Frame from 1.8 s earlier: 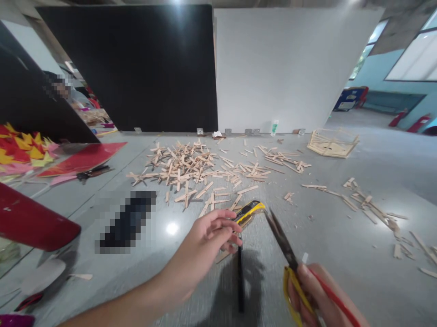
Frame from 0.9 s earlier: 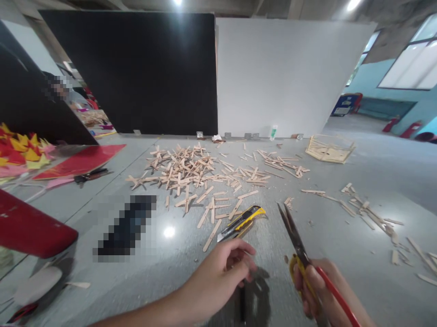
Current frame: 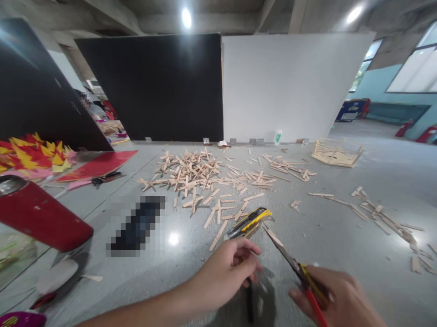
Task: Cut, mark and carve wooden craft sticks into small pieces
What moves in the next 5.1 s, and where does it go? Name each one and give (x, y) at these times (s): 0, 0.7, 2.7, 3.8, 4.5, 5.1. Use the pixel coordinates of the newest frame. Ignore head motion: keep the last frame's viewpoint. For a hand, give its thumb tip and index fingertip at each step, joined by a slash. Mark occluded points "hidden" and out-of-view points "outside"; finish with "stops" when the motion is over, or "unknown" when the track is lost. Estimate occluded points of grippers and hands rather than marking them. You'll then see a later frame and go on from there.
scissors with red and yellow handles: (300, 265) (289, 271) (297, 245) stops
left hand: (254, 260)/(259, 255) (259, 253)/(252, 234) (218, 230)/(228, 231) (202, 199)/(200, 191) (257, 187)/(257, 180) (227, 185)/(227, 178)

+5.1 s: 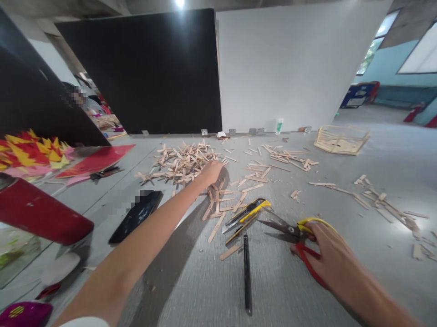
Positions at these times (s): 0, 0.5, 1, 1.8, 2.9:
wooden craft stick: hidden hidden (252, 171) (249, 191) (279, 212)
left hand: (226, 177)/(225, 170) (260, 180)/(259, 174) (251, 178)/(253, 177) (246, 202)/(248, 201) (243, 237)/(244, 243)

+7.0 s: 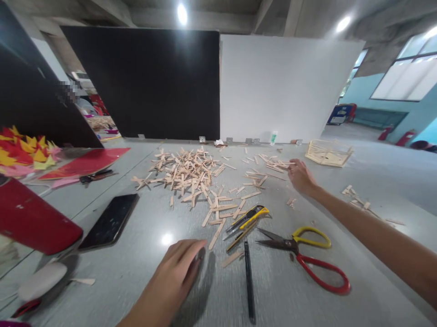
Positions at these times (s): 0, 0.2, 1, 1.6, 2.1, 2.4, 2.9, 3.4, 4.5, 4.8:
black pen: (249, 280) (249, 280) (223, 237) (222, 246) (224, 244) (217, 245) (221, 243) (219, 233) (251, 256) (259, 248)
wooden craft stick: (283, 163) (273, 177) (247, 287) (248, 290) (246, 291) (246, 291) (246, 291) (246, 291) (246, 291) (256, 291)
left hand: (192, 257)/(207, 246) (208, 275)/(227, 264) (208, 258)/(217, 250) (229, 304)/(240, 297) (207, 267)/(217, 261) (203, 264)/(211, 266) (193, 264)/(212, 252) (187, 264)/(209, 240) (224, 305)/(240, 293) outside/(255, 320)
right hand: (279, 171)/(279, 164) (270, 183)/(271, 177) (253, 249)/(258, 261) (270, 238)/(252, 227) (270, 240)/(253, 230) (269, 240)/(253, 229) (269, 240)/(254, 228) (268, 240)/(254, 230) (262, 274)/(245, 256) (268, 254)/(254, 242)

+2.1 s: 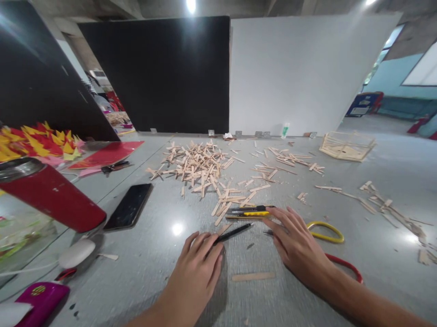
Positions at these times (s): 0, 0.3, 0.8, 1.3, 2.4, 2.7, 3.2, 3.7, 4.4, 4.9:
black pen: (232, 233) (226, 233) (229, 231) (228, 221) (260, 245) (268, 239) (271, 245) (271, 245) (301, 264) (293, 256)
wooden craft stick: (253, 276) (253, 276) (253, 276) (253, 276) (253, 276) (264, 278) (261, 276) (262, 277) (253, 265) (251, 265)
left hand: (216, 252)/(225, 248) (213, 249)/(220, 252) (203, 249)/(221, 240) (197, 248)/(218, 228) (233, 287)/(248, 277) (256, 321)/(262, 304) (256, 326)/(245, 316) (204, 245)/(225, 231) (238, 294)/(253, 284) (244, 301)/(257, 289)
right hand: (279, 232)/(261, 221) (278, 232)/(262, 220) (277, 232)/(262, 219) (277, 231)/(262, 221) (269, 263)/(253, 245) (276, 244)/(262, 232) (279, 244)/(263, 237) (279, 245)/(263, 237) (275, 238)/(270, 236) (249, 263)/(264, 267)

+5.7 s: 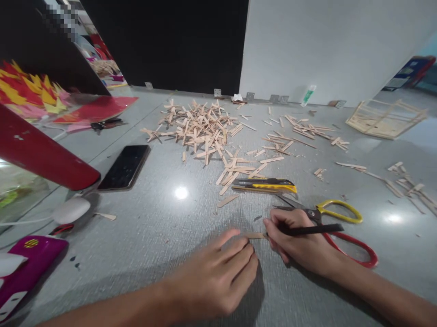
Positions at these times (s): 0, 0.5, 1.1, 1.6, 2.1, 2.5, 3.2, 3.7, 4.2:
left hand: (250, 269)/(256, 260) (250, 273)/(256, 262) (249, 270)/(256, 261) (250, 269)/(257, 261) (249, 269)/(256, 261) (249, 267)/(255, 260) (251, 271)/(258, 260) (251, 267)/(261, 245) (251, 266)/(261, 246)
right hand: (259, 223)/(276, 243) (260, 220)/(275, 242) (259, 220)/(278, 242) (259, 222)/(281, 245) (260, 220)/(278, 241) (261, 222)/(282, 244) (264, 222)/(287, 240) (264, 222)/(286, 241) (266, 220)/(289, 239)

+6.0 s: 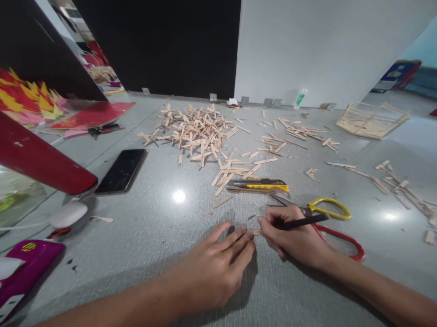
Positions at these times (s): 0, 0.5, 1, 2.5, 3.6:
black smartphone: (122, 171) (122, 171) (122, 171) (132, 162) (131, 156)
left hand: (244, 266)/(256, 246) (246, 265)/(256, 245) (243, 265)/(256, 246) (135, 161)/(116, 166) (142, 160)/(98, 155)
right hand: (256, 219)/(275, 237) (255, 220)/(277, 237) (259, 223)/(281, 237) (261, 224)/(280, 236) (261, 227)/(282, 237)

